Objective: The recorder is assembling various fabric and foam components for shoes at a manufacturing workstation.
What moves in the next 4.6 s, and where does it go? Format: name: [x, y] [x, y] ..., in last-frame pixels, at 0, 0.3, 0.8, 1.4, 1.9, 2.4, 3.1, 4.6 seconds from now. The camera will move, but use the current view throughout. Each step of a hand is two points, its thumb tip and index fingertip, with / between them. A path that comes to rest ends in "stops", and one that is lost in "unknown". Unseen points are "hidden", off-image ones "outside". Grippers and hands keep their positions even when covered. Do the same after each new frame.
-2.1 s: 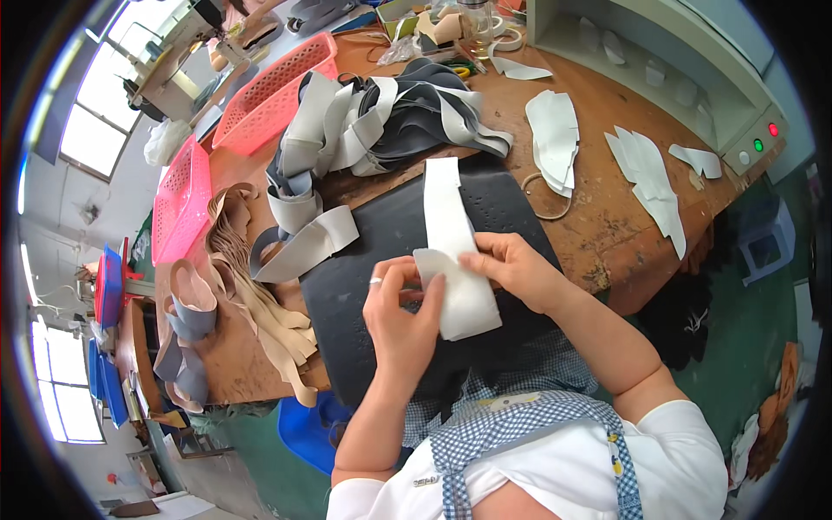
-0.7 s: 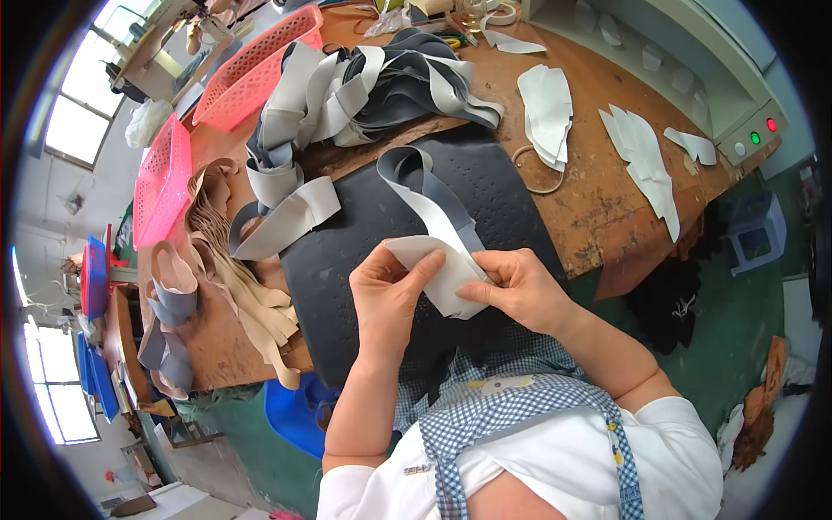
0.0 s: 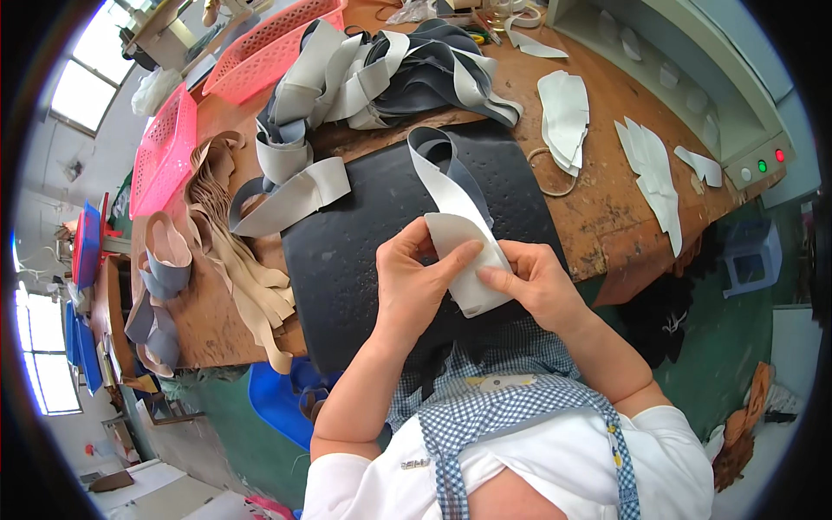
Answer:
blue-grey looped shoe upper with white backing: [458, 218] [461, 218] [439, 222] [418, 205] [418, 165] [405, 171] [409, 202] [390, 217]
left hand: [476, 246]/[466, 232] [477, 252]/[453, 221] [460, 246]/[455, 234] [379, 200]/[403, 198] [372, 180]/[419, 175] [437, 218]/[430, 199] [400, 218]/[408, 210] [311, 271]/[294, 229]
right hand: [482, 276]/[466, 263] [483, 283]/[466, 263] [478, 263]/[485, 271] [446, 231]/[488, 248] [442, 146]/[459, 181] [439, 134]/[439, 179] [420, 198]/[435, 221] [490, 194]/[465, 178]

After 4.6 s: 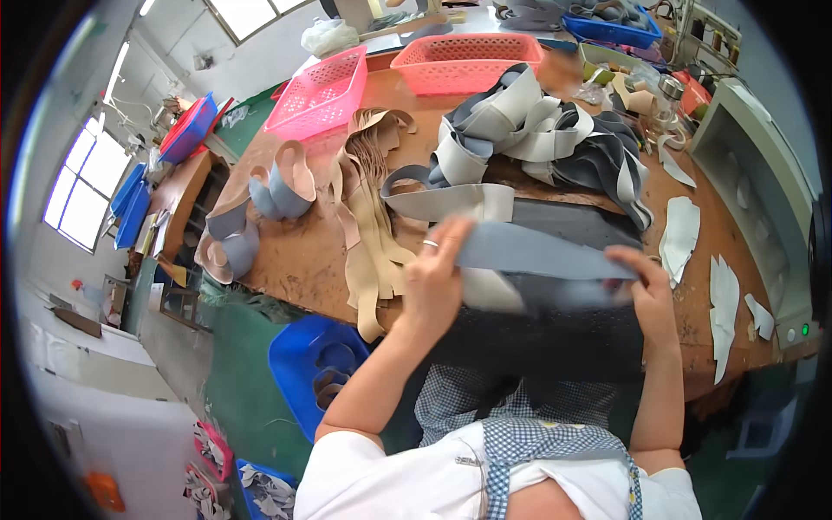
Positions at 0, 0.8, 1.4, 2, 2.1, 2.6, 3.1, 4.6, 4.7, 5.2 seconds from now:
blue-grey looped shoe upper with white backing: [539, 257] [559, 273] stops
beige lining strip: hidden [353, 224] [513, 285] [519, 305] [517, 301] [489, 286] [505, 293] [582, 266] [583, 271] [600, 306]
left hand: [462, 267]/[477, 226] [374, 197]/[347, 188] [503, 326]/[509, 279] [510, 338]/[487, 258] unknown
right hand: [622, 274]/[609, 254] [640, 238]/[634, 224] [499, 290]/[493, 268] [502, 315]/[496, 289] [506, 310]/[500, 285] [507, 252]/[485, 215] [525, 269]/[503, 232] [600, 240]/[597, 210] [595, 255]/[606, 214] [668, 254]/[617, 255]

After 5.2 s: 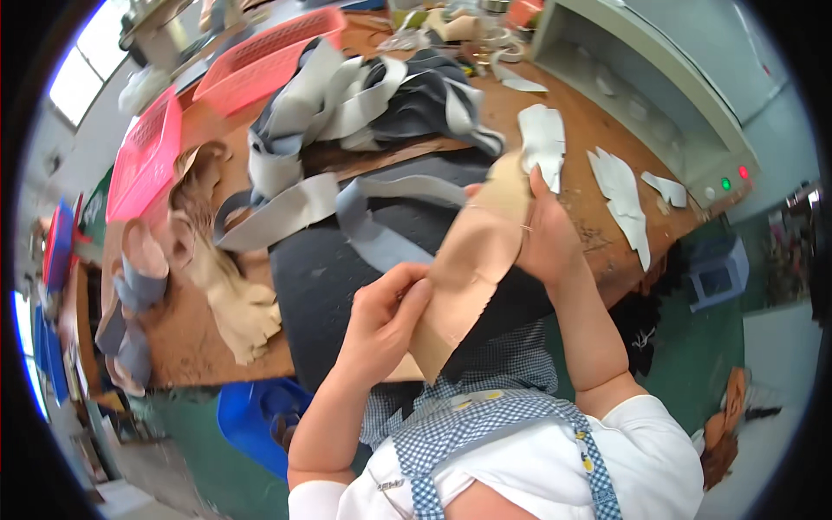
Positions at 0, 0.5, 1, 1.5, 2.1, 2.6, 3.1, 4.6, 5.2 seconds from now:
blue-grey looped shoe upper with white backing: [386, 231] [386, 231] [386, 231] [386, 231] [400, 231] [425, 227] [426, 193] [449, 242] [439, 241]
beige lining strip: [474, 260] [514, 275] [573, 277] [559, 278] [534, 279] [534, 273] [508, 274] [425, 228] [420, 227]
left hand: [429, 282]/[439, 275] [485, 281]/[493, 277] [516, 320]/[517, 300] [404, 235]/[394, 214] [324, 208]/[336, 204] [395, 274]/[378, 229] [423, 246]/[421, 222] [429, 281]/[418, 269] [431, 276]/[421, 255]
right hand: [537, 171]/[476, 195] [547, 254]/[517, 256] [637, 265]/[583, 265] [574, 285]/[563, 279] [542, 287]/[532, 267] [537, 285]/[529, 262] [517, 288]/[504, 270] [470, 255]/[456, 229] [461, 265]/[447, 247]

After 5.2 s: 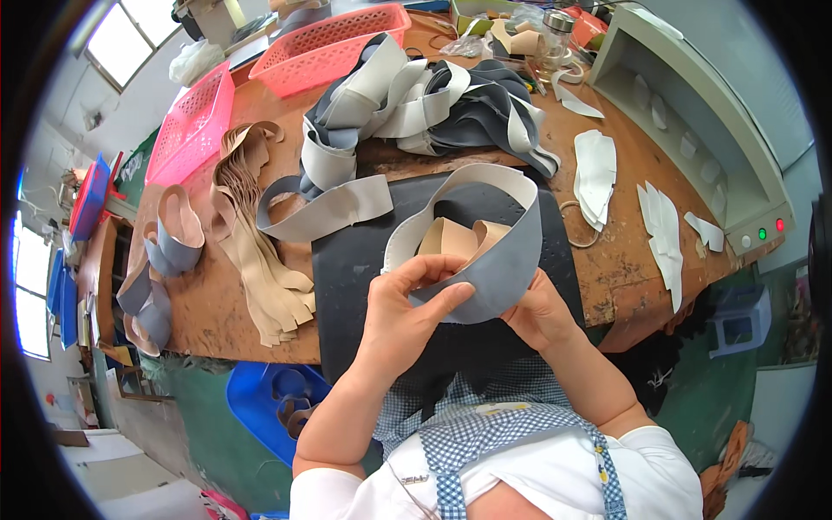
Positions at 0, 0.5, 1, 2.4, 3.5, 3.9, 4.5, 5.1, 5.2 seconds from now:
blue-grey looped shoe upper with white backing: [481, 257] [483, 258] [481, 256] [468, 268] [464, 282] [455, 295] [449, 246] [431, 212] [459, 246]
beige lining strip: [464, 240] [464, 240] [461, 241] [445, 260] [427, 276] [416, 277] [413, 278] [513, 225] [518, 223]
left hand: [470, 291]/[463, 269] [468, 291]/[461, 271] [461, 291]/[455, 277] [454, 308]/[446, 298] [449, 324]/[447, 320] [459, 318]/[456, 316] [433, 324]/[428, 308] [485, 301]/[491, 279] [466, 292]/[464, 277]
right hand: [499, 284]/[488, 264] [495, 286]/[486, 265] [492, 292]/[484, 264] [463, 289]/[467, 267] [492, 269]/[488, 243] [478, 280]/[476, 259] [486, 177]/[489, 165] [493, 311]/[488, 267] [502, 304]/[507, 272]

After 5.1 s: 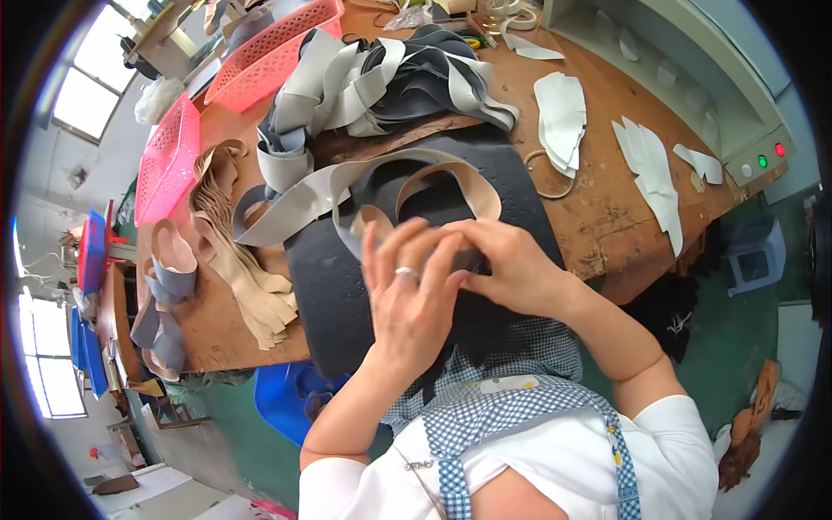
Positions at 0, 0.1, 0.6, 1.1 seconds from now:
blue-grey looped shoe upper with white backing: [383, 195] [419, 222] [436, 207] [399, 245]
beige lining strip: [468, 191] [473, 188] [475, 202] [456, 222]
left hand: [448, 274]/[446, 252] [428, 268]/[419, 254] [391, 260]/[392, 235] [368, 242]/[403, 226]
right hand: [464, 283]/[448, 239] [472, 274]/[470, 240] [469, 285]/[479, 268] [461, 315]/[470, 292]

